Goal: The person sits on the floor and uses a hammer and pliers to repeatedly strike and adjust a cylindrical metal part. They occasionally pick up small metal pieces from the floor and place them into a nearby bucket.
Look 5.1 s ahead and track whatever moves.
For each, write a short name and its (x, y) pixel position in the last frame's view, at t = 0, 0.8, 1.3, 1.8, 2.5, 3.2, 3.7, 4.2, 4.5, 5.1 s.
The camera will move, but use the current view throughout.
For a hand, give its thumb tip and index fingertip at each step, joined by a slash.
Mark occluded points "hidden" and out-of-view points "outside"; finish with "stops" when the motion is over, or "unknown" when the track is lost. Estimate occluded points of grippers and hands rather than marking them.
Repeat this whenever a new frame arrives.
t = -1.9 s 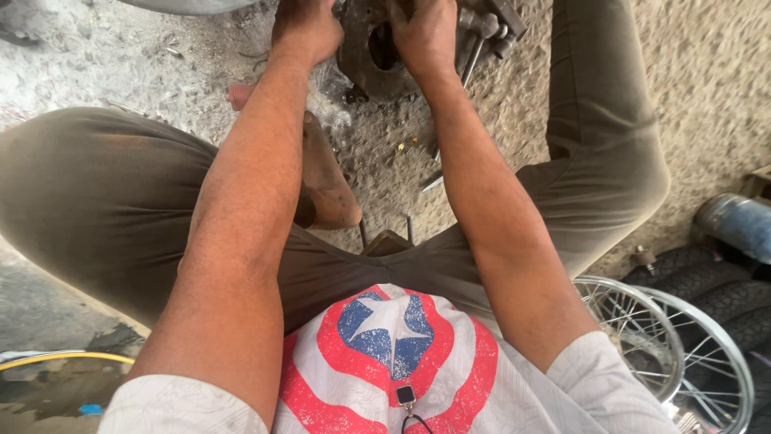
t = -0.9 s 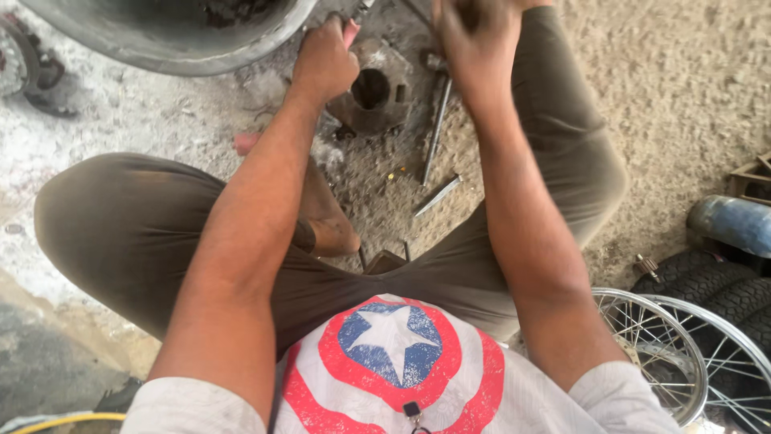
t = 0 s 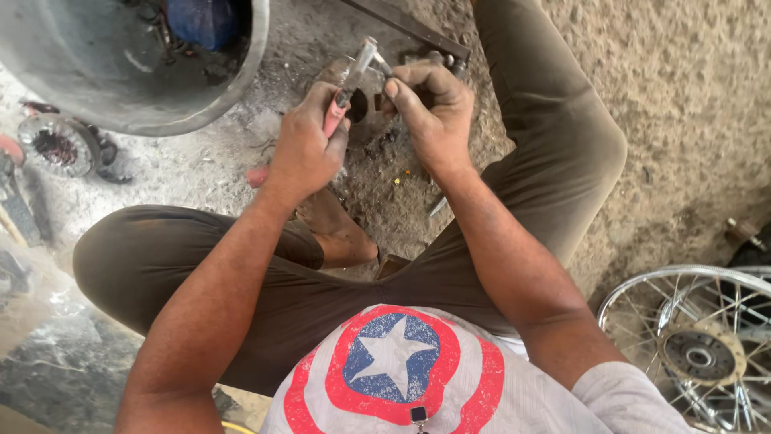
pliers with pink-red handles: (340, 104) (335, 90) (344, 95) (347, 97) (335, 98) (335, 93) (316, 76) (316, 91) (335, 102) (350, 114)
small cylindrical metal part: (382, 64) (372, 48) (380, 51) (376, 56) (374, 60) (375, 58) (342, 41) (337, 49) (367, 65) (375, 61)
left hand: (345, 120)/(340, 104) (343, 109)/(339, 95) (356, 121)/(353, 108) (356, 124)/(353, 111) (337, 114)/(335, 100) (339, 109)/(339, 99) (331, 98)/(329, 95) (319, 99)/(317, 99) (331, 126)/(334, 112) (356, 144)/(360, 133)
right hand: (393, 83)/(393, 80) (390, 69)/(388, 52) (394, 66)/(399, 64) (382, 79)/(386, 69) (386, 78)/(396, 78) (390, 73)/(402, 75) (399, 79)/(400, 69) outside (372, 60)/(372, 41) (393, 55)/(392, 45)

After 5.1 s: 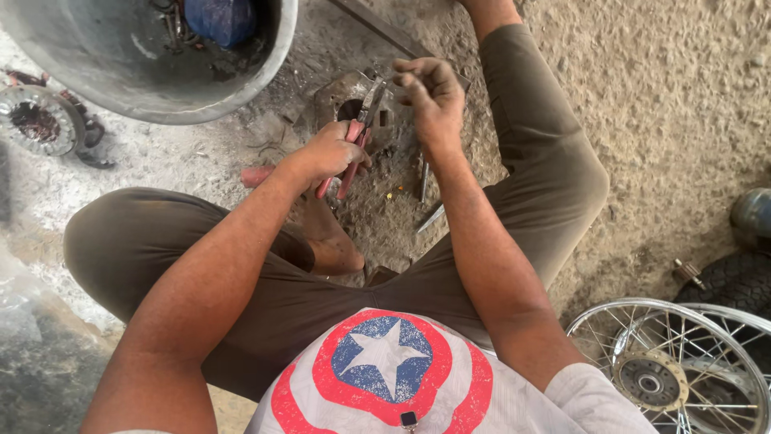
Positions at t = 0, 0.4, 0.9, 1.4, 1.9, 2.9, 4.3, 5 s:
pliers with pink-red handles: (358, 129) (356, 125) (334, 106) (310, 104) (310, 95) stops
ball-peen hammer with metal handle: (424, 169) (424, 169) (424, 169) (433, 121) (430, 91) (389, 130) (400, 93) (432, 116)
small cylindrical metal part: (392, 83) (387, 80) (371, 71) (340, 78) stops
left hand: (361, 158)/(365, 148) (358, 150)/(358, 139) (333, 134)/(333, 125) (305, 119)/(299, 108) (301, 103)/(298, 97) (305, 102)/(299, 99) stops
right hand: (408, 80)/(409, 71) (398, 84)/(399, 79) (406, 87)/(407, 81) (426, 135)/(438, 123) (421, 95)/(423, 106) (377, 143)/(372, 145) (396, 113)/(402, 132) (409, 122)/(403, 135)

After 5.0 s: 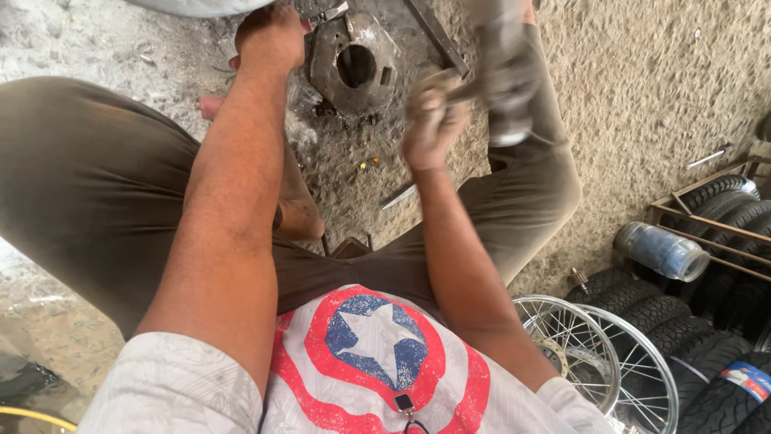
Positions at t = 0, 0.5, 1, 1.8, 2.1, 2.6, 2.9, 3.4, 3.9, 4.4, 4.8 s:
pliers with pink-red handles: (308, 24) (309, 32) (344, 64) hidden hidden hidden hidden hidden hidden hidden hidden
ball-peen hammer with metal handle: (467, 89) (406, 87) (384, 142) (384, 94) (424, 62) (394, 70) (489, 55) (452, 51) (441, 52) (430, 52) (395, 85)
small cylindrical metal part: (348, 24) (351, 28) (398, 69) hidden hidden hidden hidden hidden hidden hidden hidden
left hand: (304, 31)/(289, 32) (307, 37)/(290, 38) (321, 80)/(329, 70) unknown
right hand: (431, 89)/(418, 101) (400, 91)/(399, 106) (395, 77)/(404, 80) (375, 109)/(386, 107) (417, 80)/(410, 85) (387, 92)/(382, 107) (447, 82)/(434, 101) (430, 80)/(422, 100) (424, 79)/(414, 87) (417, 75)/(409, 88) (374, 106)/(374, 119)

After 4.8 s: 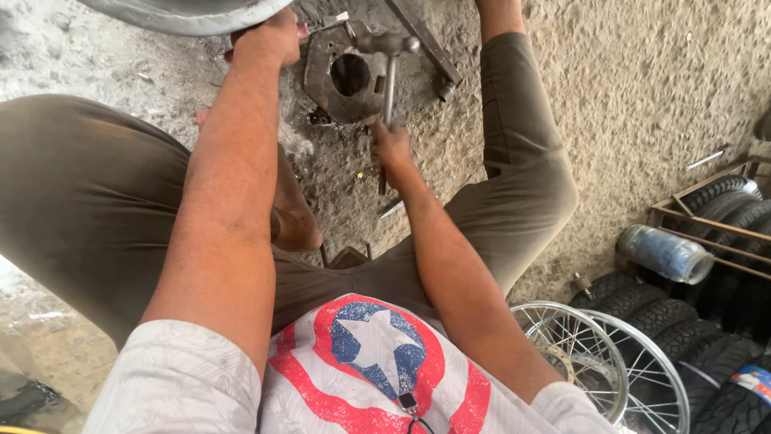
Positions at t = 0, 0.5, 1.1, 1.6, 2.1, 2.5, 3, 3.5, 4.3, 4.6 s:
pliers with pink-red handles: hidden (347, 53) (303, 34) (305, 29) (312, 27) (307, 31) (306, 30) (355, 39) (327, 79) (310, 49)
ball-peen hammer with metal handle: (389, 96) (382, 138) (397, 101) (437, 75) (386, 68) (381, 70) (384, 88) (402, 138) stops
small cylindrical metal part: hidden (398, 69) (351, 29) (353, 30) (356, 31) (352, 32) (351, 30) (410, 59) (396, 99) (362, 55)
right hand: (370, 117)/(369, 130) (395, 78)/(400, 79) (381, 116)/(395, 116) (426, 81)/(419, 96) (383, 87)/(380, 95) (379, 87)/(376, 99) (379, 103)/(374, 108) (435, 61)/(424, 63) (399, 110)/(390, 129) (394, 86)/(391, 99)

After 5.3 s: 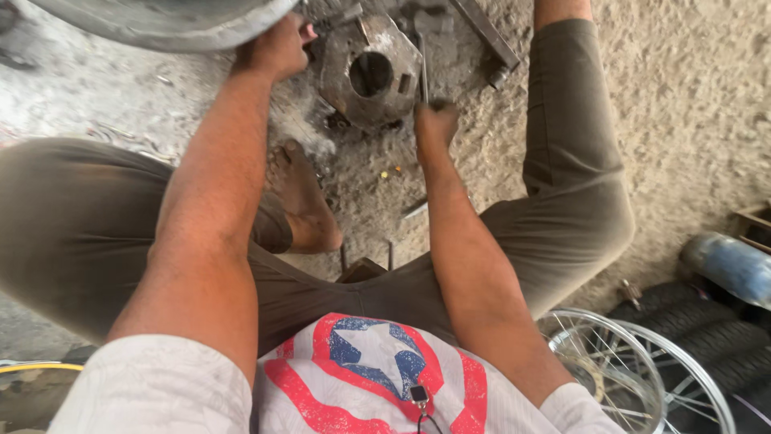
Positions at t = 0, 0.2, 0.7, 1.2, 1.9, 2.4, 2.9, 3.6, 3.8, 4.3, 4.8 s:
pliers with pink-red handles: (310, 31) (312, 26) (318, 24) (316, 26) (366, 44) (339, 118) (340, 91) (314, 39) (315, 32) (332, 23) (330, 33)
ball-peen hammer with metal handle: (424, 80) (441, 52) (385, 79) (389, 100) (438, 199) (438, 199) (438, 199) (420, 94) (434, 97) (419, 73) (436, 75)
small cylindrical metal part: (363, 30) (367, 27) (370, 28) (367, 32) (433, 74) (416, 151) (405, 101) (358, 30) (360, 24) (367, 20) (367, 28)
left hand: (309, 41)/(304, 32) (308, 41)/(306, 33) (311, 49)/(306, 46) (311, 48)/(300, 48) (367, 54)/(349, 47) (349, 138)/(339, 114) (351, 112)/(335, 95) (306, 60)/(297, 44) (304, 50)/(291, 28) (323, 43)/(308, 16) (317, 59)/(303, 19)
right hand: (417, 97)/(425, 97) (441, 72)/(436, 90) (415, 92)/(407, 101) (404, 113)/(400, 130) (444, 89)/(435, 82) (426, 183)/(401, 205) (400, 116)/(388, 130) (403, 115)/(418, 110) (418, 100)/(419, 106) (417, 96)/(414, 106) (427, 88)/(425, 107)

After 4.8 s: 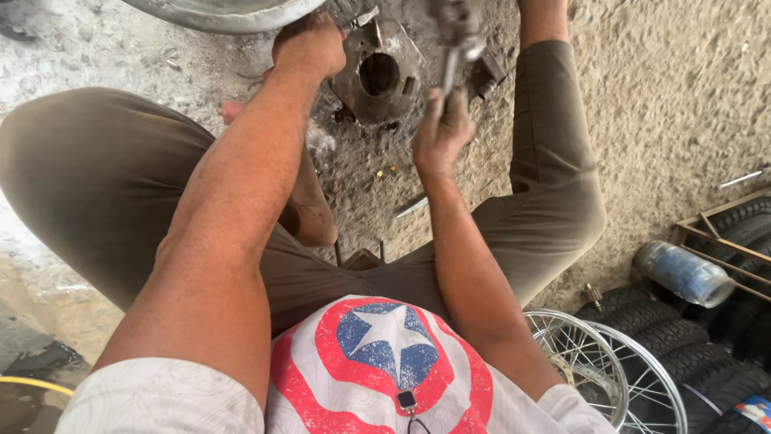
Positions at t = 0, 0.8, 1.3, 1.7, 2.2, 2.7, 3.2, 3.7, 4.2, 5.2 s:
pliers with pink-red handles: (342, 33) (340, 29) (341, 29) (339, 30) (367, 46) (336, 31) (334, 30) (342, 26) stops
ball-peen hammer with metal handle: (449, 72) (445, 54) (450, 54) (425, 81) (400, 126) (400, 126) (426, 98) (453, 59) (450, 48) (430, 60)
small cylindrical metal part: (377, 31) (373, 34) (372, 35) (370, 34) (411, 55) (380, 34) stops
left hand: (328, 55)/(316, 17) (325, 55)/(311, 14) (325, 60)/(311, 28) (329, 57)/(314, 44) (361, 53)/(348, 49) (336, 41)/(320, 43) (328, 47)/(314, 49) (336, 42)/(325, 43) (330, 50)/(320, 49) (329, 61)/(322, 56)
right hand: (433, 88)/(429, 106) (435, 75)/(432, 90) (438, 75)/(432, 82) (412, 90)/(414, 95) (407, 64)/(408, 63) (420, 90)/(424, 94) (420, 96)/(415, 97) (448, 73)/(437, 88) (438, 69)/(435, 82) (418, 75)/(415, 84)

